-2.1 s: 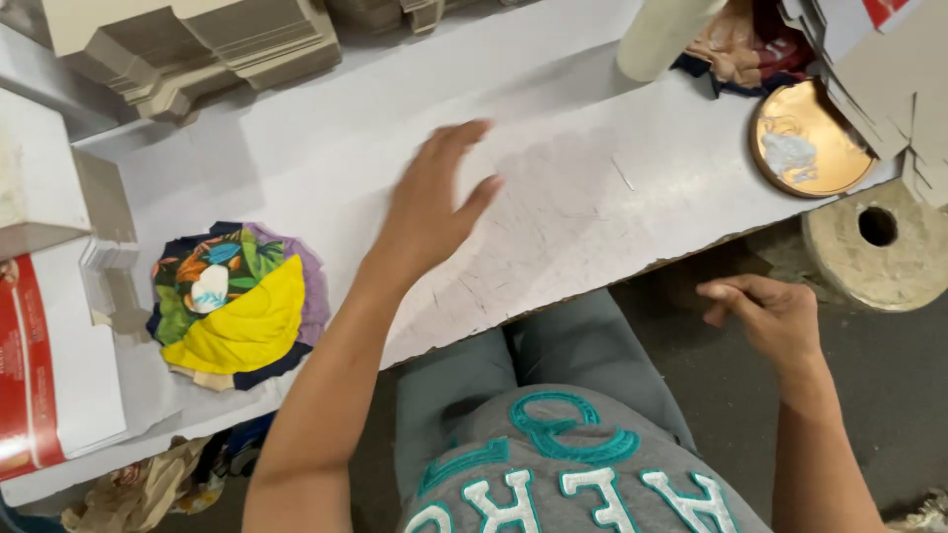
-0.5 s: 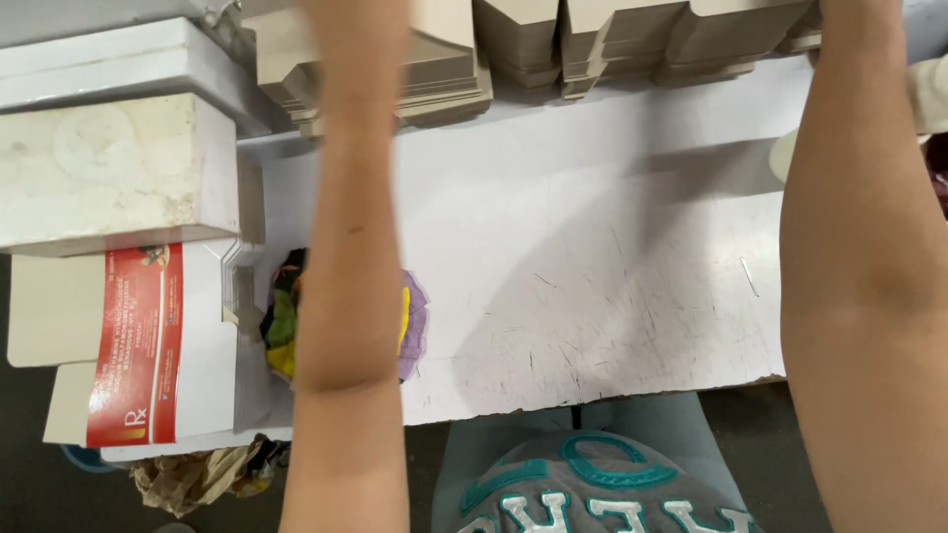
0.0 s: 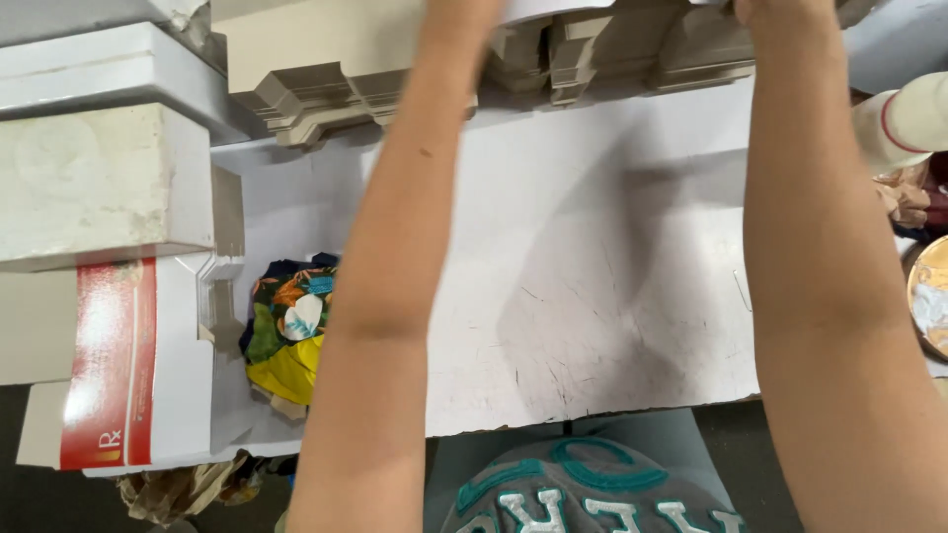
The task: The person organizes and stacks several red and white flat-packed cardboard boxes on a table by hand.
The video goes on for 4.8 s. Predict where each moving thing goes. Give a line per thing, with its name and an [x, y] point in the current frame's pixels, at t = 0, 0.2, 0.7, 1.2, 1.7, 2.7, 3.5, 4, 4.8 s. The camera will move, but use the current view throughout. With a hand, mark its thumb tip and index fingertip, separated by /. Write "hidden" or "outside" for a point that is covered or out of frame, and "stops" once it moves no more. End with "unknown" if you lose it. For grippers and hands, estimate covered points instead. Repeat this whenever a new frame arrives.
bunch of red and white flat box blanks: hidden hidden [512, 261] [588, 265] [604, 269] [626, 251] [644, 262] [651, 269] [640, 290]

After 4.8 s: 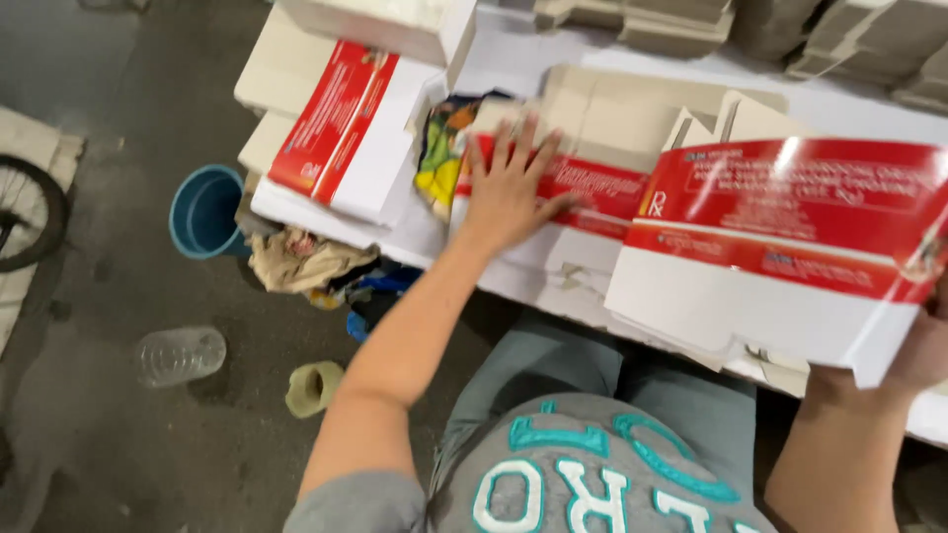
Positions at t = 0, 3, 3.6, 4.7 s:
bunch of red and white flat box blanks: [770, 237] hidden [811, 259] [803, 265]
left hand: [575, 196]/[550, 128] [637, 215]/[601, 125] [707, 239]/[687, 165] [687, 240]/[669, 149]

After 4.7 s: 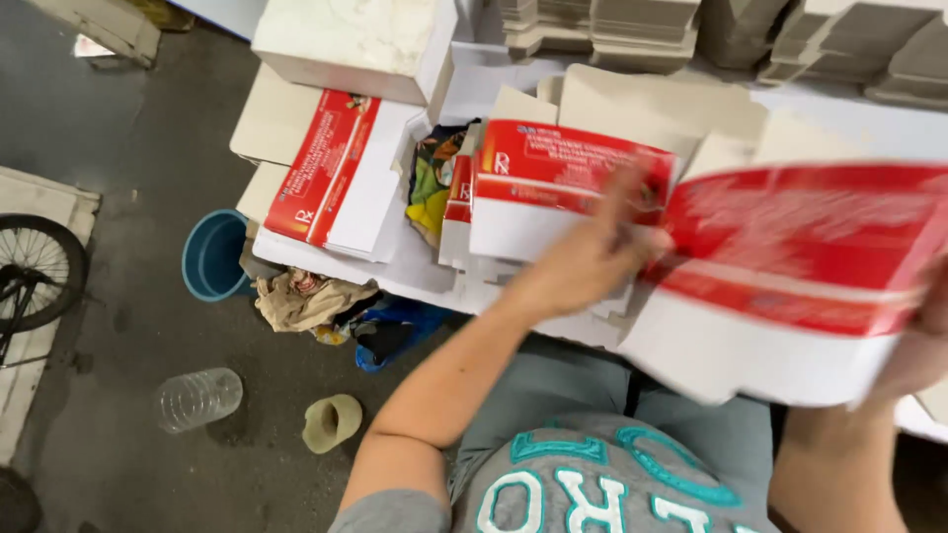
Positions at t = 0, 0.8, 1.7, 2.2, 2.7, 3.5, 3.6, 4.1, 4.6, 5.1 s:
bunch of red and white flat box blanks: [785, 259] [706, 226] [640, 247] [640, 247] [640, 247] [640, 247] [640, 247] [640, 247] [640, 247] hidden
bunch of red and white flat box blanks: hidden hidden hidden outside outside outside outside outside [646, 179] [654, 189]
left hand: [661, 247]/[634, 157] [606, 228]/[557, 126] [525, 129]/[503, 73] outside [936, 11]/outside outside outside outside [542, 190]/[564, 164] [472, 197]/[490, 188]

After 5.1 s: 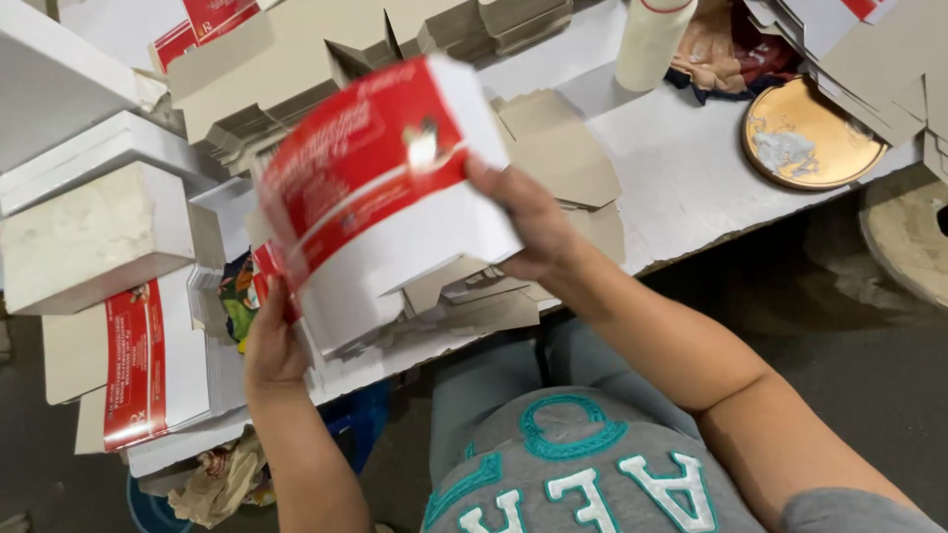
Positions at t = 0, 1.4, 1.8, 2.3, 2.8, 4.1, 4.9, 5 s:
bunch of red and white flat box blanks: [393, 200] [434, 193] [446, 173] [426, 233] [430, 229] [423, 231] [439, 187] [476, 164]
left hand: [267, 289]/[288, 270] [289, 251]/[233, 239] [262, 253]/[277, 246] [320, 255]/[345, 244] [329, 247]/[370, 230] [329, 245]/[340, 219] [296, 242]/[282, 207] [293, 247]/[230, 215]
right hand: [480, 160]/[431, 160] [574, 148]/[501, 126] [580, 138]/[517, 112] [514, 215]/[467, 183] [515, 214]/[459, 177] [485, 217]/[447, 193] [564, 139]/[496, 128] [592, 124]/[516, 107]

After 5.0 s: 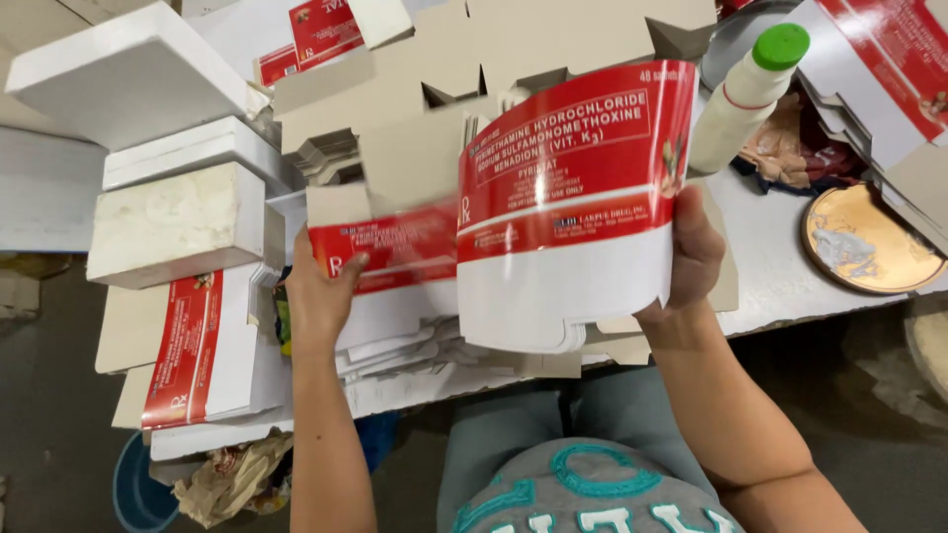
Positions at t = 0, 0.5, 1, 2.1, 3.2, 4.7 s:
bunch of red and white flat box blanks: [555, 207] [511, 220] [492, 275] [494, 256] [471, 242] [462, 275]
left hand: [366, 255]/[315, 218] [365, 257]/[352, 228] [401, 261]/[421, 254] [407, 257]/[398, 225] [358, 249]/[363, 223] [377, 266]/[390, 259]
right hand: [689, 192]/[616, 165] [649, 208]/[583, 182] [596, 258]/[540, 249] [581, 247]/[530, 229] [597, 229]/[570, 187] [537, 255]/[521, 253]

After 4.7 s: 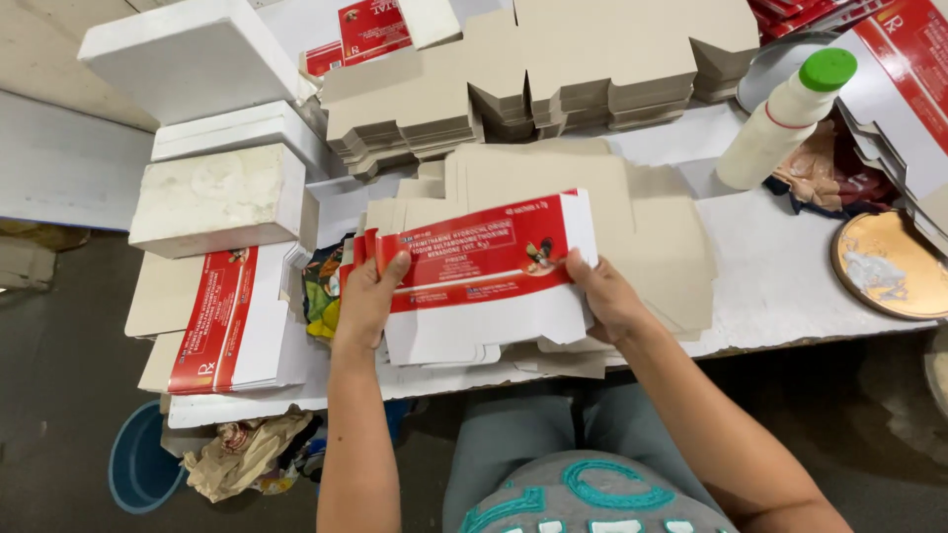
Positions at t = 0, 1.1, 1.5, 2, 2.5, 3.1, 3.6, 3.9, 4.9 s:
bunch of red and white flat box blanks: [489, 274] [485, 274] [468, 254] [531, 214] [510, 271] [526, 262] stops
left hand: [406, 257]/[417, 254] [395, 246]/[422, 251] [376, 245]/[400, 250] [406, 266]/[412, 264] [368, 240]/[425, 244] [438, 272]/[421, 250] [438, 279]/[389, 227] [433, 265]/[404, 226] [354, 102]/[336, 102]
right hand: [562, 262]/[545, 260] [532, 256]/[514, 248] [537, 228]/[519, 231] [668, 136]/[587, 129] [577, 269]/[568, 282] [619, 279]/[655, 229] [617, 232]/[658, 189] [602, 247]/[642, 202] [561, 113]/[565, 75]

